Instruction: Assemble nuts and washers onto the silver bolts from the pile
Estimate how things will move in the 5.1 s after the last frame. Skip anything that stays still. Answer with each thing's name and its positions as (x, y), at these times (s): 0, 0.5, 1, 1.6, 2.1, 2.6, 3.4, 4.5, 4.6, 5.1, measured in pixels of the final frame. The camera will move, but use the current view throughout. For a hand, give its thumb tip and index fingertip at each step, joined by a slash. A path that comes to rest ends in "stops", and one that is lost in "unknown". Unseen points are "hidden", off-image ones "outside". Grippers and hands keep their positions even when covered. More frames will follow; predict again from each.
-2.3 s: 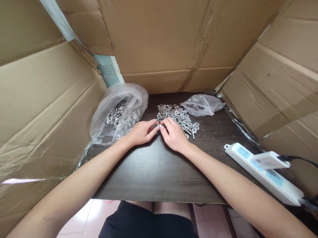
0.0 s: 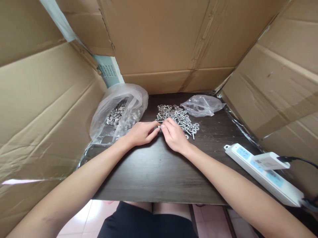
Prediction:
right hand: (163, 125)/(163, 131) (162, 127)/(162, 130) (161, 128)/(160, 129) (162, 127)/(161, 132) (161, 128)/(160, 130) (162, 127)/(160, 131) (162, 127)/(160, 130) (161, 127)/(161, 131) (161, 130)/(161, 128) (162, 132)/(162, 125)

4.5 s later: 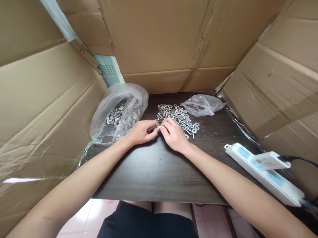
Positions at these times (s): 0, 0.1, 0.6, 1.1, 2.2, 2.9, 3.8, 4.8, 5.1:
right hand: (161, 126)/(160, 131) (161, 130)/(161, 128) (162, 131)/(161, 124) (162, 131)/(161, 125) (161, 127)/(162, 130) (160, 127)/(162, 133) (162, 125)/(162, 129) stops

